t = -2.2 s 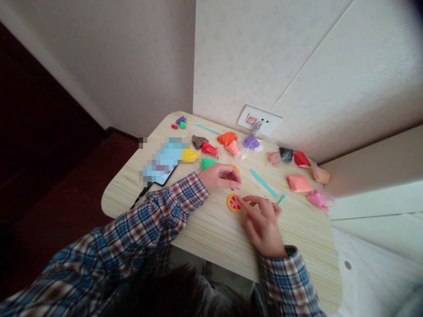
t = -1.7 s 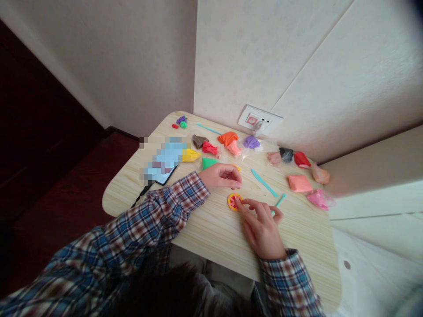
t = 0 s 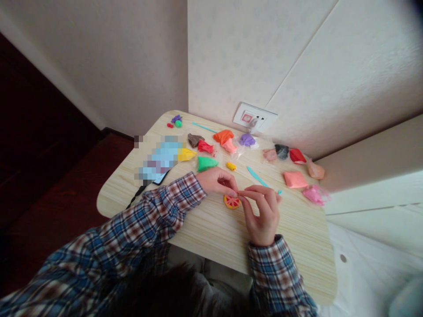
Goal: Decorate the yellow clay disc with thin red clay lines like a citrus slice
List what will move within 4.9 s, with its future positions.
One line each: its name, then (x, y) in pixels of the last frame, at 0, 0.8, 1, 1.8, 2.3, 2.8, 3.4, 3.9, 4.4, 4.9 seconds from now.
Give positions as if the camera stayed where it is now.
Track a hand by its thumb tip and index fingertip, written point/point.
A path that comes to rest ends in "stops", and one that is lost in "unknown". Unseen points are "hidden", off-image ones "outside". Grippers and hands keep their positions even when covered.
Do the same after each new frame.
yellow clay citrus disc: (232, 200) (232, 200) (232, 200) (232, 200) (232, 200) (232, 200) (232, 200) (232, 197) (240, 190) (236, 199)
thin pinkish-red clay strand: (237, 194) (234, 189) (234, 189) hidden hidden hidden (234, 186) (228, 184) (228, 178) (224, 177)
left hand: (239, 201)/(235, 194) (238, 193)/(235, 187) (239, 192)/(235, 187) (238, 189)/(235, 184) (238, 187)/(235, 183) (238, 186)/(234, 182) (236, 189)/(235, 186) (235, 186)/(233, 182) (234, 170)/(227, 173) (220, 164)/(222, 161)
right hand: (243, 197)/(239, 195) (256, 191)/(251, 188) (256, 192)/(253, 194) (235, 194)/(231, 193) (236, 195)/(228, 190) (238, 199)/(227, 191) (249, 197)/(238, 189) (231, 204)/(235, 191) (239, 198)/(242, 183) (265, 176)/(256, 170)

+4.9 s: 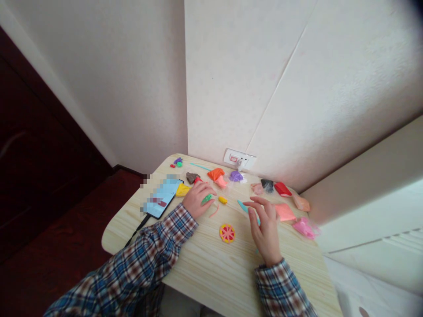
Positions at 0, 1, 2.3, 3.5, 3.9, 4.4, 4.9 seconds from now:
bag of green clay: (207, 198) (212, 201) (215, 205) (216, 208) (216, 211) (216, 208) (214, 202)
left hand: (213, 200)/(215, 197) (221, 207)/(218, 196) (222, 213)/(222, 197) (224, 218)/(224, 204) (226, 220)/(225, 207) (225, 218)/(224, 205) (221, 209)/(220, 197)
right hand: (251, 210)/(244, 205) (232, 208)/(229, 205) (231, 211)/(229, 209) (228, 211)/(229, 215) (228, 211)/(228, 215) (233, 210)/(233, 213) (258, 201)/(251, 205)

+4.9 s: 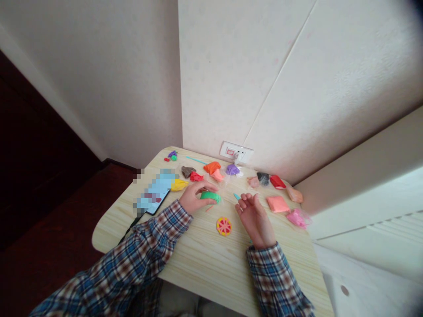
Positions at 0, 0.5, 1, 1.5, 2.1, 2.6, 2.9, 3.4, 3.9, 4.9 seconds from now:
bag of green clay: (210, 196) (205, 190) (203, 189) (202, 188) (201, 189) (200, 189) (201, 189) (196, 186) stops
left hand: (218, 203)/(216, 191) (210, 195)/(211, 186) (204, 191)/(207, 185) (201, 189)/(206, 182) (202, 189)/(207, 181) (203, 187)/(209, 183) (203, 186)/(209, 183) (213, 198)/(219, 200) (214, 200)/(219, 202) (211, 199)/(216, 201)
right hand: (255, 195)/(248, 198) (247, 199)/(245, 201) (240, 203)/(237, 207) (231, 216)/(231, 218) (247, 210)/(241, 210) (237, 215)/(238, 217) (242, 212)/(242, 222) (234, 227)/(232, 228) (234, 228)/(227, 227) (237, 233)/(226, 226)

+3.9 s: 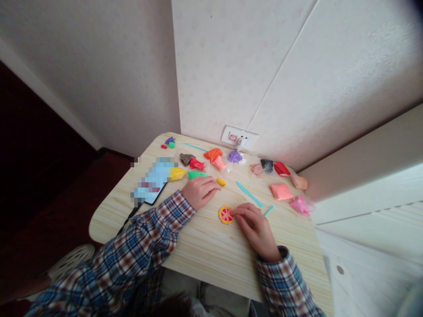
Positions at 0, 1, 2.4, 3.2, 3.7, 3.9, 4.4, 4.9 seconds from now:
left hand: (216, 189)/(220, 191) (213, 187)/(218, 189) (212, 189)/(217, 190) (215, 189)/(218, 191) (216, 189)/(218, 192) (216, 190)/(218, 192) (216, 190)/(218, 192) (207, 180)/(213, 178)
right hand: (237, 216)/(229, 215) (239, 221)/(228, 215) (250, 220)/(239, 212) (254, 207)/(252, 204) (271, 204)/(267, 204) (286, 205)/(278, 205) (288, 207)/(286, 206) (275, 204)/(273, 206)

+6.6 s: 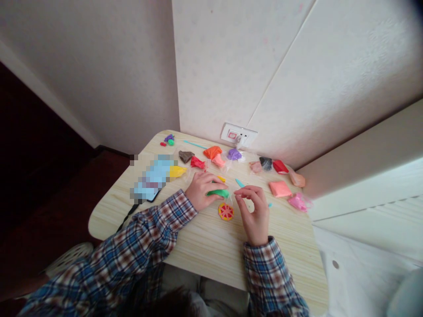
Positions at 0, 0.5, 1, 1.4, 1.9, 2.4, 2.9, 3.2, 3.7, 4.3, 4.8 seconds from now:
bag of green clay: (219, 194) (221, 192) (222, 196) (221, 198) (221, 199) (222, 198) (222, 197) (218, 189) (212, 180) stops
left hand: (225, 198)/(227, 189) (225, 196)/(229, 187) (227, 200)/(229, 190) (227, 203)/(229, 193) (228, 204)/(229, 193) (228, 204)/(230, 193) (228, 203)/(229, 192) (225, 194)/(224, 183) (218, 183)/(216, 174) stops
right hand: (239, 196)/(235, 195) (235, 198)/(231, 192) (236, 198)/(233, 195) (234, 198)/(233, 200) (234, 198)/(234, 202) (236, 198)/(236, 202) (239, 196)/(238, 199) (256, 192)/(250, 192) (267, 192)/(262, 191) (264, 193)/(259, 192) (256, 196)/(252, 201)

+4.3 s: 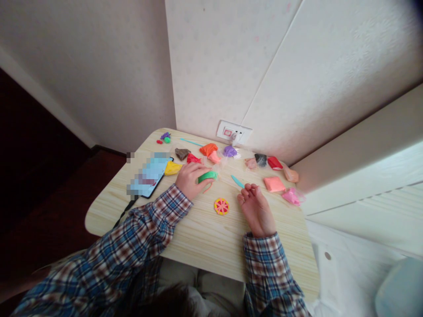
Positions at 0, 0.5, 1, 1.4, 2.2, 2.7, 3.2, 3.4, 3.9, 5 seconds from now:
bag of green clay: (208, 176) (207, 176) (207, 177) (207, 177) (206, 176) (202, 172) (198, 171) (198, 170) stops
left hand: (213, 179)/(212, 171) (213, 179)/(211, 171) (213, 180)/(211, 170) (213, 179)/(211, 170) (212, 178)/(210, 170) (207, 174)/(205, 166) (200, 174)/(201, 167) (198, 173)/(201, 162) (225, 200)/(222, 196) (224, 196)/(221, 196)
right hand: (257, 187)/(253, 187) (250, 190)/(246, 195) (248, 188)/(242, 194) (247, 189)/(242, 193) (244, 190)/(242, 194) (239, 193)/(236, 196) (238, 192)/(237, 197) (235, 193)/(233, 196) (225, 195)/(226, 206) (224, 197)/(224, 201)

